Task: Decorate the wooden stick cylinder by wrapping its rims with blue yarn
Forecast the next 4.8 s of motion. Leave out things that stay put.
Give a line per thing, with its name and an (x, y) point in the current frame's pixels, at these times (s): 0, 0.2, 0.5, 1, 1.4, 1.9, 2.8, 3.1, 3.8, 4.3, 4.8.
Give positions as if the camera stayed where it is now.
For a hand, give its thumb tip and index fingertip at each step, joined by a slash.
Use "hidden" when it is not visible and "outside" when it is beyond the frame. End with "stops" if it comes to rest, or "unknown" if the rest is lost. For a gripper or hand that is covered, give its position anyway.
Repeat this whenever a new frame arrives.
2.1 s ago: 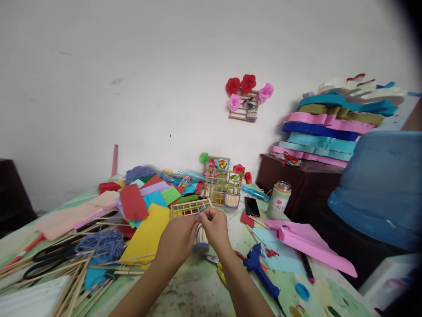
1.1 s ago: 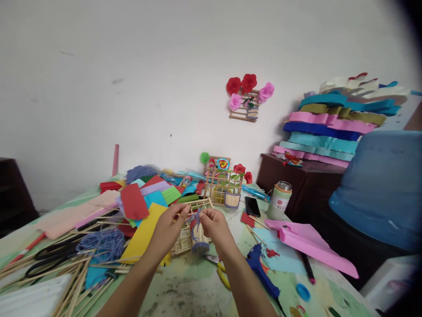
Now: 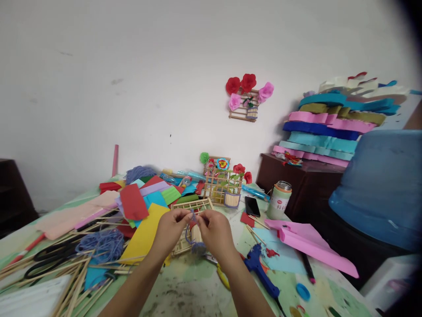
left hand: (194, 215)/(194, 217) (193, 212)/(192, 213) (193, 212)/(192, 210) (196, 214)/(195, 213) (198, 218)/(197, 215) (199, 219)/(199, 222) (195, 218)/(194, 219) (194, 215)/(193, 214) (197, 219)/(194, 218) (198, 223)/(198, 228) (194, 222)/(198, 222)
right hand: (198, 217)/(198, 223) (191, 223)/(189, 227) (190, 222)/(191, 225) (196, 216)/(197, 226) (199, 218)/(199, 227) (199, 217)/(199, 227) (198, 218)/(193, 221) (196, 218)/(191, 222) (196, 215)/(196, 225) (198, 221)/(197, 231) (200, 221)/(201, 231)

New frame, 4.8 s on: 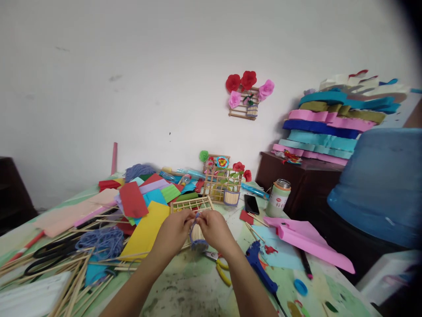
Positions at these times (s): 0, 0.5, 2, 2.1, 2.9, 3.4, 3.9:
blue yarn strand: (195, 221) (195, 219) (197, 218) (197, 219) (196, 220) (194, 220) (193, 211)
left hand: (193, 219)/(197, 219) (189, 219)/(192, 224) (196, 216)/(198, 220) (194, 215)/(197, 222) (195, 217)/(198, 222) (192, 214)/(194, 217) (195, 212)/(195, 211)
right hand: (200, 219)/(201, 228) (198, 218)/(199, 227) (198, 212)/(196, 220) (199, 212)/(197, 220) (198, 214)/(197, 225) (199, 214)/(198, 218) (193, 217)/(190, 220)

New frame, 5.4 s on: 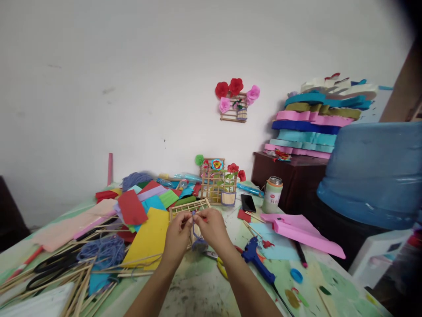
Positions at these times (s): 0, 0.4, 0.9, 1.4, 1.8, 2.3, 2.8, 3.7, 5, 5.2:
blue yarn strand: (193, 218) (190, 221) (202, 237) (201, 239) (200, 242) (197, 244) stops
blue hot glue gun: (255, 256) (255, 256) (255, 256) (255, 256) (255, 256) (255, 256) (255, 256) (258, 243) (212, 274) (212, 275)
left hand: (194, 217)/(194, 217) (193, 225)/(191, 225) (207, 229)/(202, 230) (203, 237)/(201, 239) (198, 246)/(203, 243) (195, 245)/(198, 243) (193, 246)/(196, 244) (191, 242)/(190, 241) (195, 246)/(196, 245) (195, 245)/(195, 244)
right hand: (196, 216)/(195, 222) (192, 227)/(194, 231) (205, 234)/(202, 223) (201, 233)/(201, 240) (200, 236)/(203, 247) (197, 238)/(200, 246) (198, 235)/(200, 247) (257, 254)/(259, 246) (212, 294)/(215, 286) (213, 293)/(215, 287)

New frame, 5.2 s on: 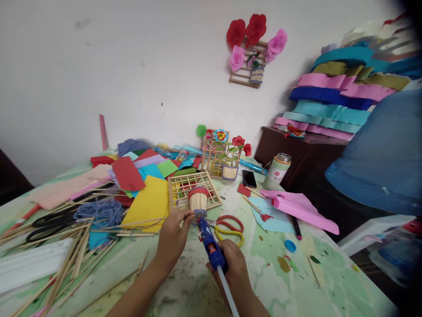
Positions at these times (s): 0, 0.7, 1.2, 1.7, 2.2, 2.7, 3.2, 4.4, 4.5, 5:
blue hot glue gun: (210, 244) (210, 245) (210, 245) (208, 245) (219, 242) (245, 222) (249, 225) stops
right hand: (211, 259)/(213, 254) (212, 261)/(212, 255) (212, 261)/(212, 257) (212, 263)/(211, 257) (220, 254)/(221, 250) (245, 229)/(252, 224) (200, 217)/(198, 211) (198, 207)/(203, 215) (198, 204)/(206, 216) (199, 214)/(200, 210)

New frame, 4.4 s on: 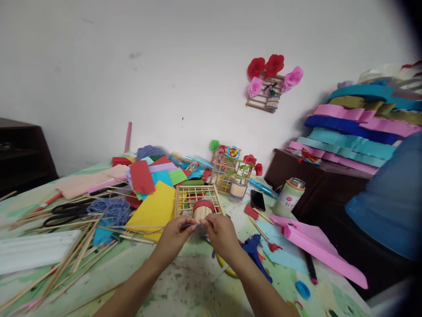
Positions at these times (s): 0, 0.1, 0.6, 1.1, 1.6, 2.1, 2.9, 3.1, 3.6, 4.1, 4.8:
blue yarn strand: (199, 224) (201, 225) (201, 228) (202, 228) (216, 262) (201, 232) (218, 259) (203, 227) (202, 223) (204, 220) (218, 211)
left hand: (198, 226)/(198, 226) (198, 226)/(199, 227) (199, 229)/(199, 231) (202, 232)/(202, 233) (199, 237)/(203, 235) (203, 233)/(200, 232) (200, 239)/(202, 241) (191, 224)/(192, 225) (190, 222)/(188, 218) (191, 222)/(190, 218) (171, 208)/(167, 210)
right hand: (203, 220)/(207, 231) (204, 217)/(210, 231) (202, 228)/(205, 224) (204, 219)/(214, 233) (205, 217)/(213, 234) (203, 229)/(205, 226) (203, 224)/(212, 237) (206, 219)/(209, 236) (210, 224)/(211, 230) (213, 220)/(214, 227) (226, 211)/(226, 217)

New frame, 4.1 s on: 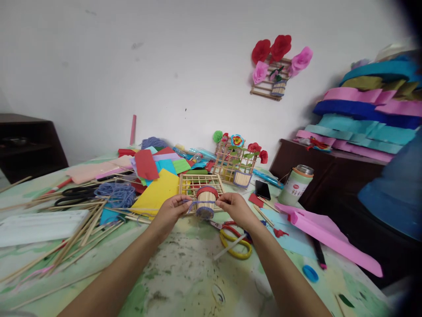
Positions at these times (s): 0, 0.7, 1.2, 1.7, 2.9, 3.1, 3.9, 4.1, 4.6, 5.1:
blue yarn strand: (207, 202) (221, 193) (224, 188) (238, 182) (210, 203) (211, 204) (205, 215) (205, 220) stops
left hand: (194, 202)/(192, 200) (174, 190)/(170, 193) (167, 188)/(163, 188) (157, 186)/(158, 184) (203, 210)/(202, 218) (205, 215)/(201, 219) (206, 213)/(203, 224) (200, 205)/(205, 221) (193, 200)/(187, 213) (200, 206)/(201, 209)
right hand: (216, 202)/(217, 209) (229, 192)/(229, 198) (235, 186)/(234, 194) (251, 180)/(251, 188) (217, 195)/(216, 202) (217, 195)/(217, 202) (205, 214)/(206, 220) (209, 213)/(210, 220) (210, 206)/(213, 214) (209, 206)/(211, 214)

